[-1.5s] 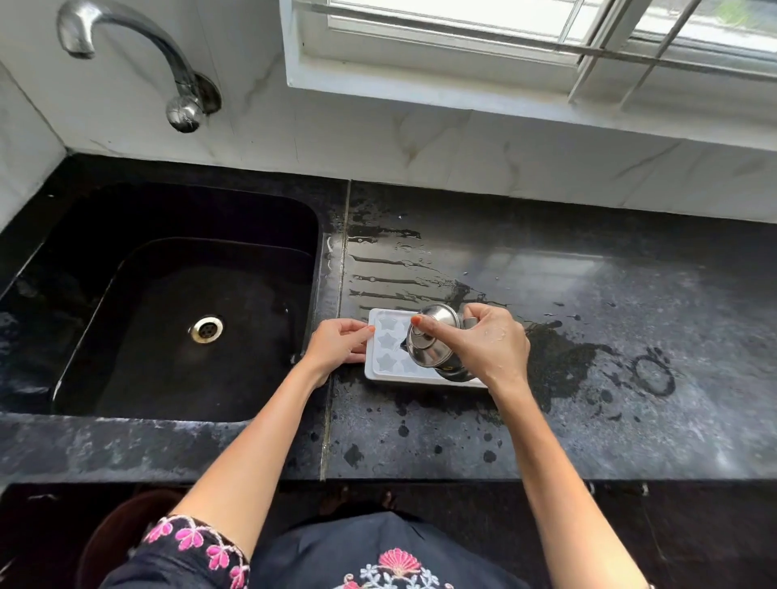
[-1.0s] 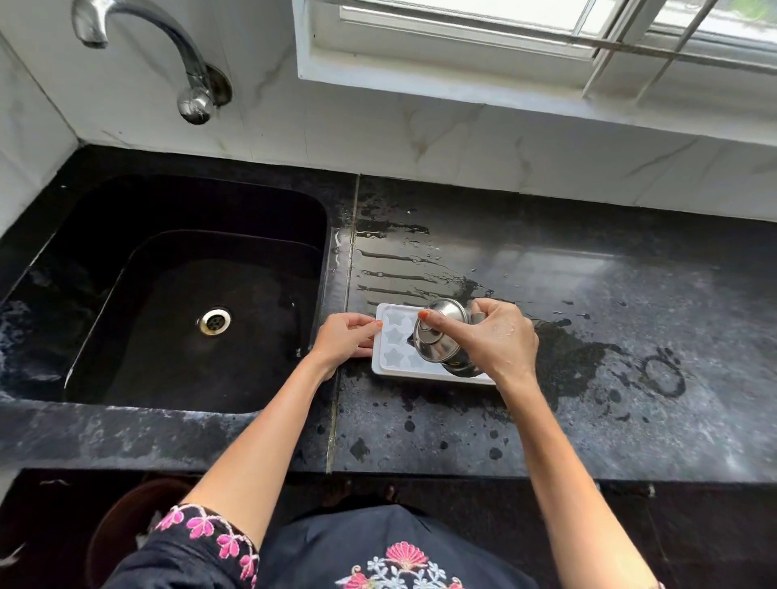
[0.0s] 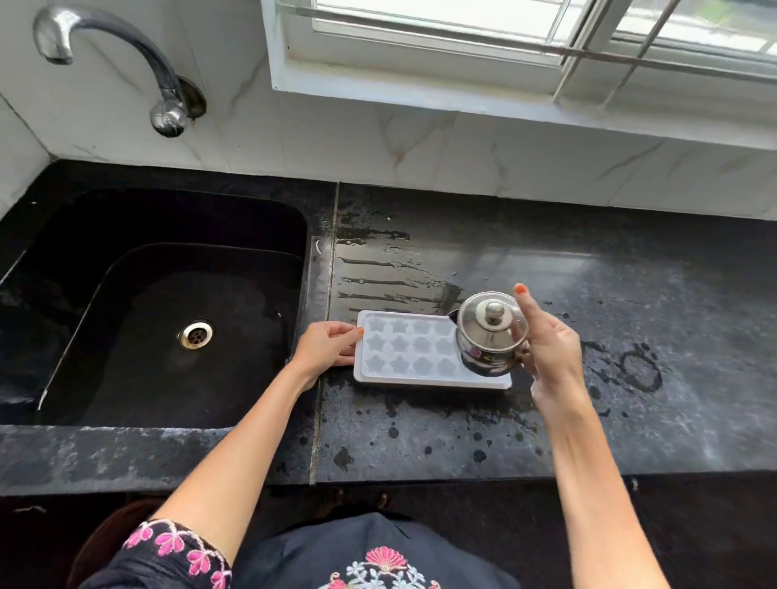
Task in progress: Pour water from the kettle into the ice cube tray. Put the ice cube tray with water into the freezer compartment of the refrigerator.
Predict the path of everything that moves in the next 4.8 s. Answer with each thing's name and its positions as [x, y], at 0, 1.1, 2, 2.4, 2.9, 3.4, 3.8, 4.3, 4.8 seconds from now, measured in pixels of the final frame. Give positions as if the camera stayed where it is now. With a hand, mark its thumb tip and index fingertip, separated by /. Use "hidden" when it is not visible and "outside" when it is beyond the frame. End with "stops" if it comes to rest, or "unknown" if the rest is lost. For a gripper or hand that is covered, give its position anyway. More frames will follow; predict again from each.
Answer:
small steel kettle: [492, 333] [549, 347] [549, 345] [549, 345] [549, 345] [549, 345] [549, 345] hidden hidden
white ice cube tray: [431, 351] [431, 351] [431, 351] [425, 350] [408, 342] [346, 373] [302, 522] outside hidden
left hand: [362, 331]/[365, 333] [358, 330]/[363, 333] [358, 332]/[362, 336] [357, 343]/[364, 340] [331, 340]/[340, 333] [261, 418]/[270, 405] outside outside unknown
right hand: [517, 287]/[511, 325] [570, 323]/[561, 326] [626, 362]/[592, 363] [507, 368]/[502, 360] [486, 357]/[485, 346] [432, 358]/[425, 345] [380, 429]/[366, 419] outside unknown

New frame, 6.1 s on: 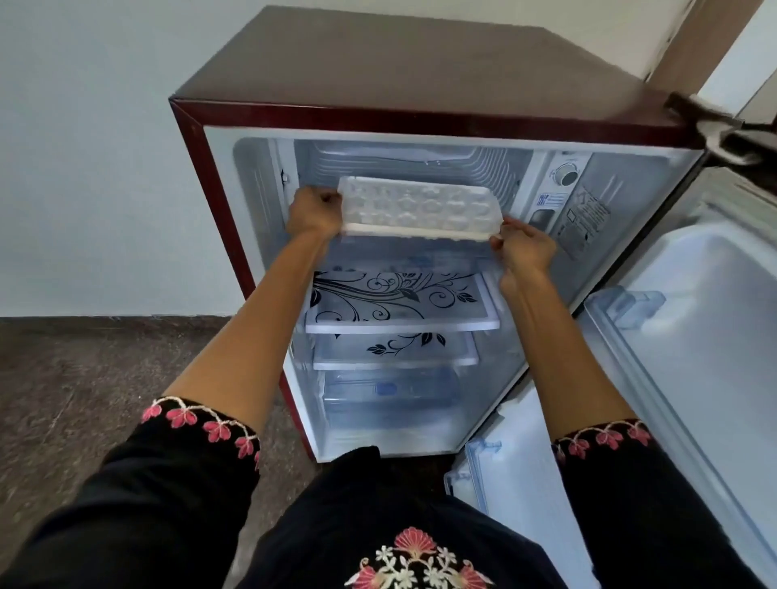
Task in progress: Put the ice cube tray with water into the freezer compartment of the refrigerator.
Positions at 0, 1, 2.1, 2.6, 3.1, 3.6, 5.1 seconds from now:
white ice cube tray: [419, 208] [407, 182] [413, 187] [413, 187] [413, 187] [413, 187] hidden
maroon refrigerator door: [674, 389] [674, 389] [674, 389] [674, 389] [744, 481] [621, 439] [483, 307]
left hand: [335, 198]/[348, 201] [344, 165]/[334, 178] [468, 392]/[459, 349] outside unknown
right hand: [500, 234]/[500, 222] [479, 200]/[478, 202] [500, 388]/[516, 374] outside unknown

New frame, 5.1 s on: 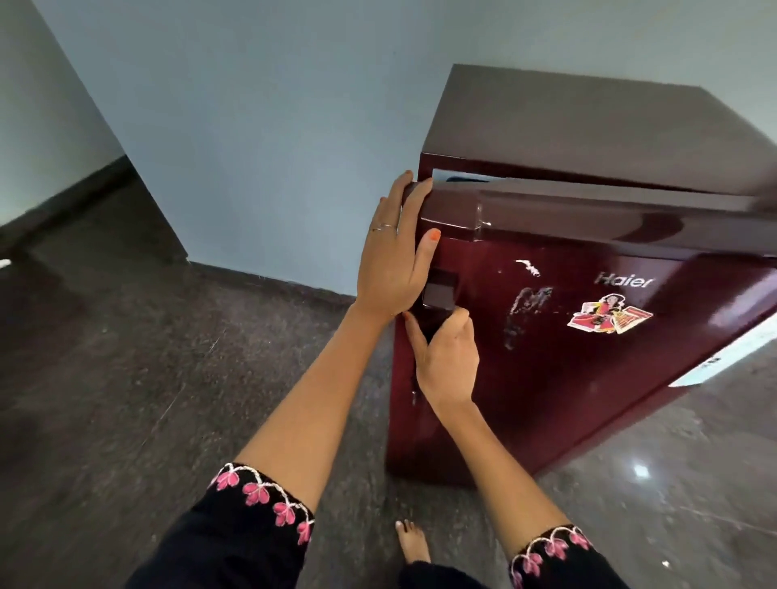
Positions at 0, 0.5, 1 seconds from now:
maroon refrigerator door: [589, 328] [557, 312] [531, 308]
left hand: [431, 223]/[423, 183] [436, 195]/[422, 165] [418, 213]/[396, 174]
right hand: [409, 312]/[442, 322] [407, 284]/[436, 282] [405, 302]/[429, 301]

